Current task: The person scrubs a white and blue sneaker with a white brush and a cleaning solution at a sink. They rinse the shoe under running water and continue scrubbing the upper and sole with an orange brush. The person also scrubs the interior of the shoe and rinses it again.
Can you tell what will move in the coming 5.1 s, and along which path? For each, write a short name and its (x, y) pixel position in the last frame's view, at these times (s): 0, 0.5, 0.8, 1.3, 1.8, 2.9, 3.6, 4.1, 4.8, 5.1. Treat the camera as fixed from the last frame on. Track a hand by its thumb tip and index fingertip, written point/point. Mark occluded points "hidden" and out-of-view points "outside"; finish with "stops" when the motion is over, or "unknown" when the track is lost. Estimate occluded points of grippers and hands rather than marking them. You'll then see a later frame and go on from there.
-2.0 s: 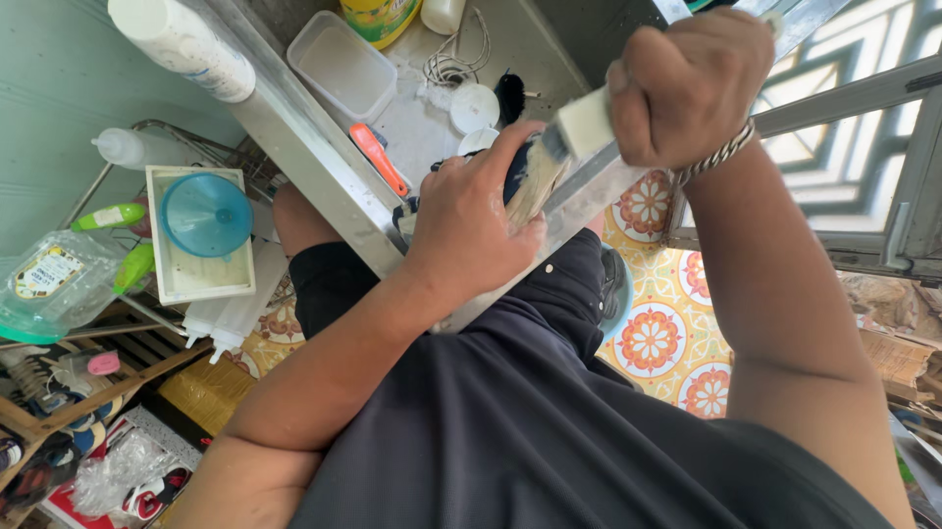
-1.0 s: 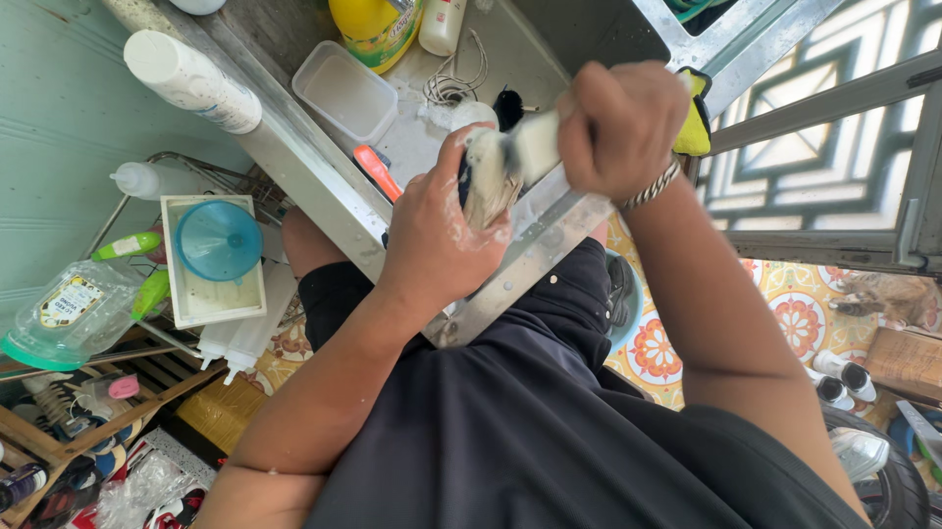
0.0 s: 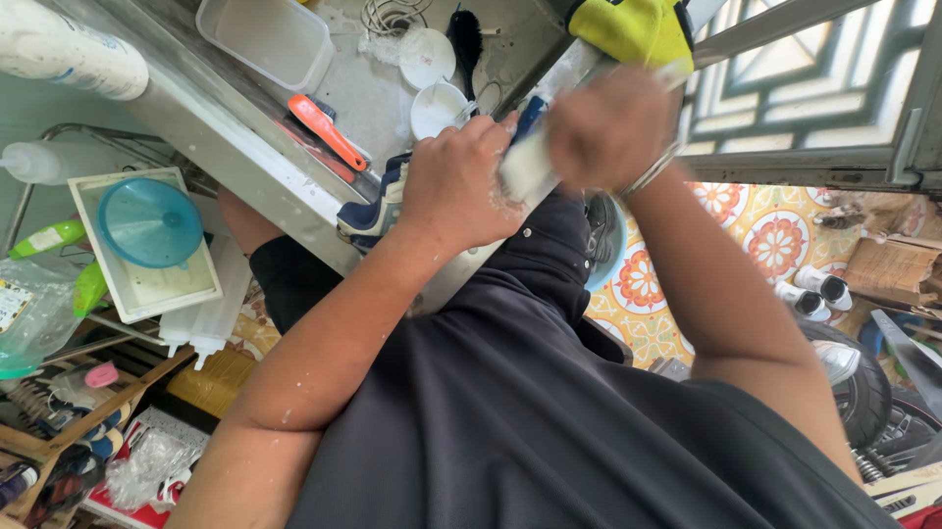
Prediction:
white and blue sneaker: (456, 173) (448, 183) (438, 190) (410, 198) (431, 204) (424, 190) (384, 184) (390, 192) (407, 134) (361, 181)
white scrub brush: (537, 159) (554, 126) (534, 144) (462, 218) (529, 151) (520, 157) (443, 166) (450, 186) (478, 116) (452, 154)
left hand: (516, 197)/(515, 115) (500, 206)/(488, 143) (491, 231)/(470, 132) (432, 256)/(381, 168) (441, 258)/(382, 168) (447, 242)/(370, 159) (386, 206)/(357, 148) (377, 209)/(363, 170) (358, 203)/(334, 141) (369, 213)/(308, 126)
right hand: (566, 124)/(573, 124) (565, 91)/(584, 110) (548, 115)/(557, 127) (487, 189)/(503, 194) (544, 122)/(557, 132) (535, 121)/(554, 140) (443, 185)/(441, 147) (456, 205)/(440, 171) (424, 183)/(431, 131) (431, 235)/(413, 151)

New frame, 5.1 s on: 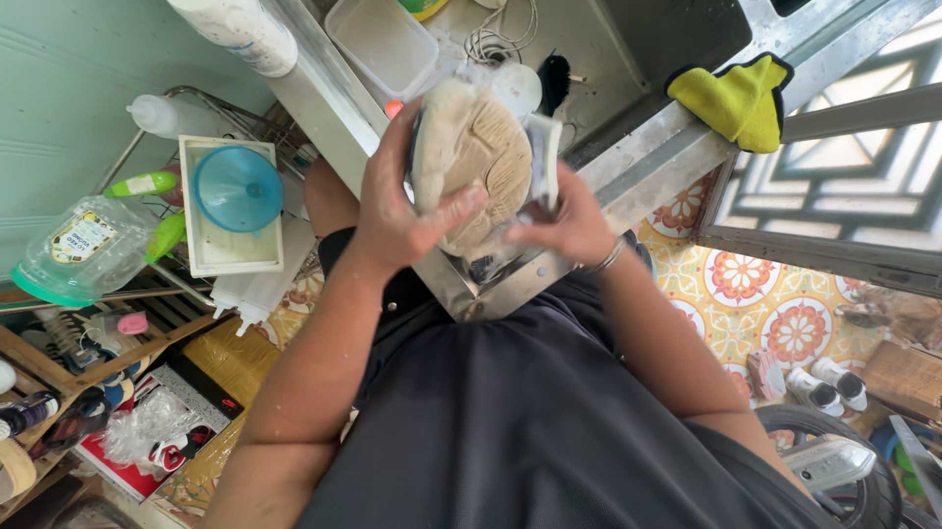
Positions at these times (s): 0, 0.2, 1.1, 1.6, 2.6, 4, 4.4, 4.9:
white and blue sneaker: (471, 169) (454, 180) (490, 183) (492, 177) (488, 162) (493, 150) (493, 158) (490, 144)
white scrub brush: (545, 165) (555, 88) (580, 115) (536, 125) (512, 172) (493, 203) (541, 147) (506, 199)
left hand: (472, 199)/(437, 111) (458, 202)/(422, 95) (507, 183)/(491, 113) (523, 179)/(511, 93) (506, 192)/(499, 90) (469, 114)/(496, 89) (469, 110)/(495, 85) (467, 102)/(485, 62)
right hand: (506, 235)/(508, 155) (548, 124)/(561, 70) (570, 166)/(582, 94) (539, 163)/(547, 147) (530, 208)/(528, 176) (516, 239)/(505, 199) (541, 183)/(549, 179) (519, 224)/(522, 218)

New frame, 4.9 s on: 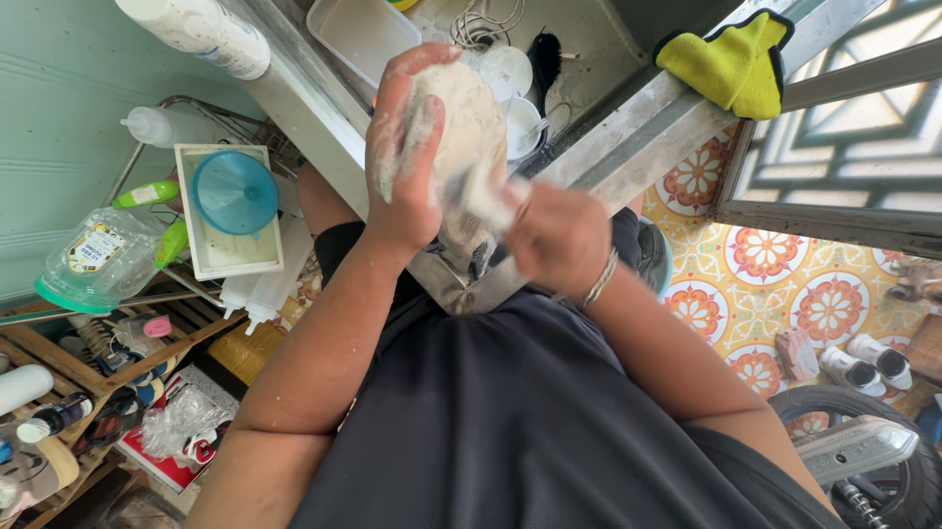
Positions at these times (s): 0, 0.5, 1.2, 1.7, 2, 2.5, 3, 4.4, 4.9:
white scrub brush: (489, 200) (479, 218) (529, 126) (510, 170) (513, 197) (521, 141) (506, 187) (489, 220) (487, 228)
left hand: (432, 107)/(451, 65) (458, 121)/(451, 68) (454, 145)/(454, 82) (456, 142)/(452, 76) (455, 139)/(449, 65) (463, 143)/(454, 68) (462, 136)/(451, 51) (430, 99)/(422, 52) (425, 113)/(425, 71)
right hand: (504, 225)/(505, 219) (512, 246)/(492, 208) (537, 164)/(545, 168) (527, 204)/(515, 152) (510, 219)/(511, 166) (522, 181)/(530, 132) (512, 223)/(508, 214) (490, 246)/(490, 197) (488, 249)/(491, 203)

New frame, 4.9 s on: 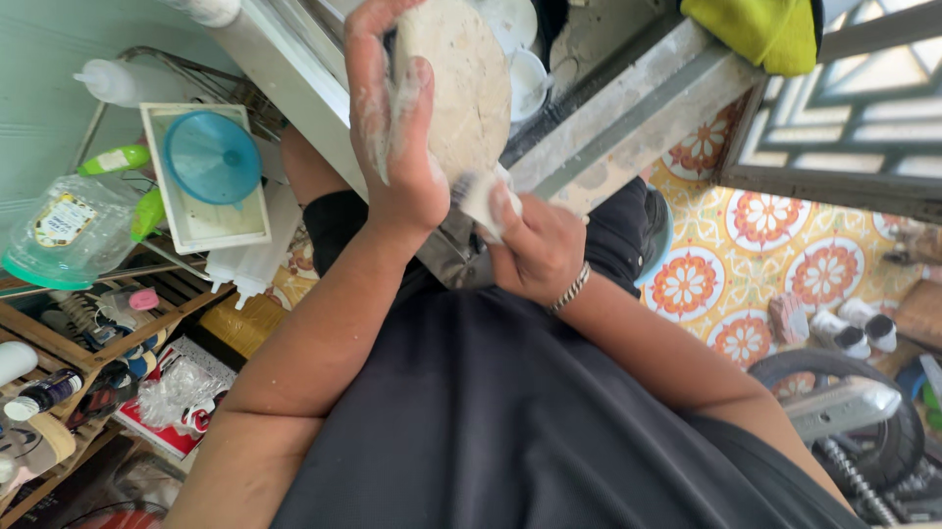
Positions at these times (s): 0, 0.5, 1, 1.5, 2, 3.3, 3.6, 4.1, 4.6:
white and blue sneaker: (456, 100) (462, 86) (463, 92) (461, 87) (442, 92) (422, 96) (431, 88) (478, 92) (495, 90)
white scrub brush: (486, 201) (475, 187) (514, 182) (507, 146) (506, 179) (490, 189) (498, 183) (524, 149) (527, 168)
left hand: (415, 71)/(413, 20) (422, 38)/outside (478, 85)/(433, 12) (472, 106)/(427, 19) (445, 108)/(401, 10) (429, 106)/(355, 24) (438, 91)/(361, 17) (490, 86)/(429, 11) (523, 53)/outside
right hand: (487, 224)/(491, 175) (485, 222)/(484, 174) (509, 199)/(514, 152) (509, 188)/(517, 139) (500, 199)/(513, 148) (503, 234)/(497, 174) (505, 218)/(507, 165) (533, 187)/(532, 127) (532, 199)/(525, 147)

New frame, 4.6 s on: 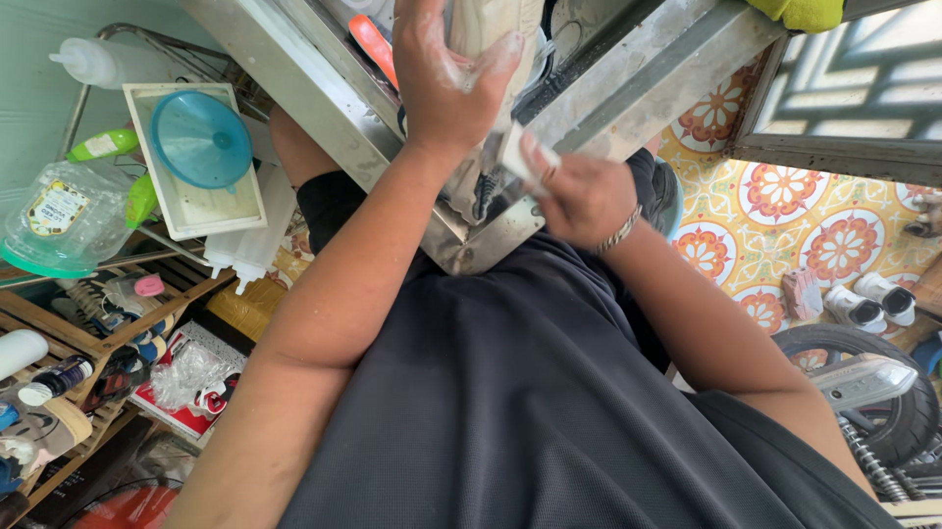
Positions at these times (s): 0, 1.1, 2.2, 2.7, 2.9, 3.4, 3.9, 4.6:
white and blue sneaker: (486, 73) (499, 81) (336, 212) (369, 239) (391, 240) (395, 238) (389, 238) (383, 244)
white scrub brush: (523, 156) (486, 161) (458, 183) (442, 205) (500, 130) (503, 141) (493, 173) (486, 148)
left hand: (514, 32)/outside (505, 14)/outside (333, 235)/(203, 217) (362, 278)/(285, 268) (379, 296)/(298, 271) (370, 295)/(322, 265) (360, 295)/(320, 268) (354, 294)/(313, 262)
right hand: (528, 188)/(519, 134) (512, 193)/(484, 154) (493, 209)/(478, 170) (480, 234)/(459, 183) (503, 185)/(495, 128) (519, 189)/(502, 146) (524, 201)/(500, 145) (510, 194)/(489, 140)

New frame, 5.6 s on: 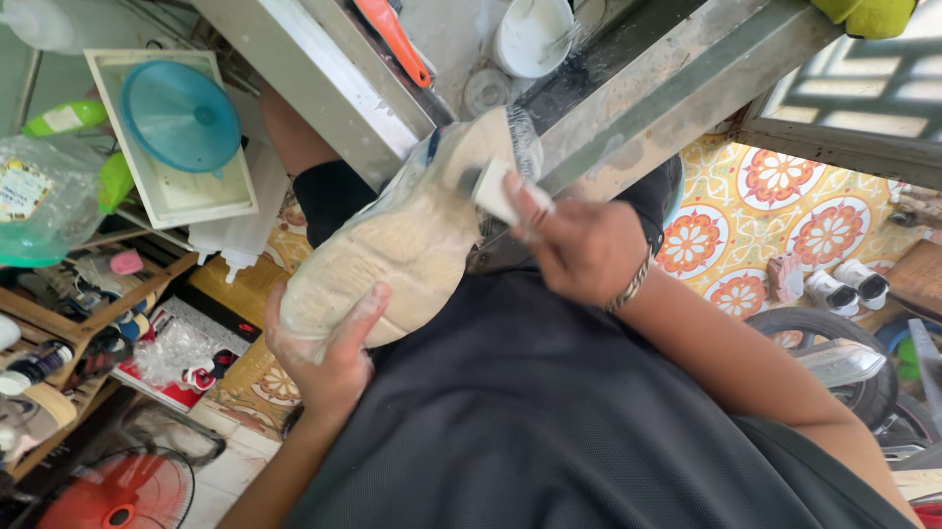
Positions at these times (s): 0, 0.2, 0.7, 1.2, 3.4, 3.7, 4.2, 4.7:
white and blue sneaker: (405, 228) (416, 234) (422, 231) (427, 232) outside outside outside outside
white scrub brush: (503, 191) (529, 137) (498, 150) (493, 201) outside outside outside outside
left hand: (376, 292)/(328, 270) (407, 297)/(364, 288) (422, 291)/(375, 297) (424, 280)/(381, 286) outside outside outside outside
right hand: (537, 228)/(520, 173) (540, 200)/(528, 142) (520, 198)/(498, 137) (518, 236)/(496, 182) outside outside outside outside

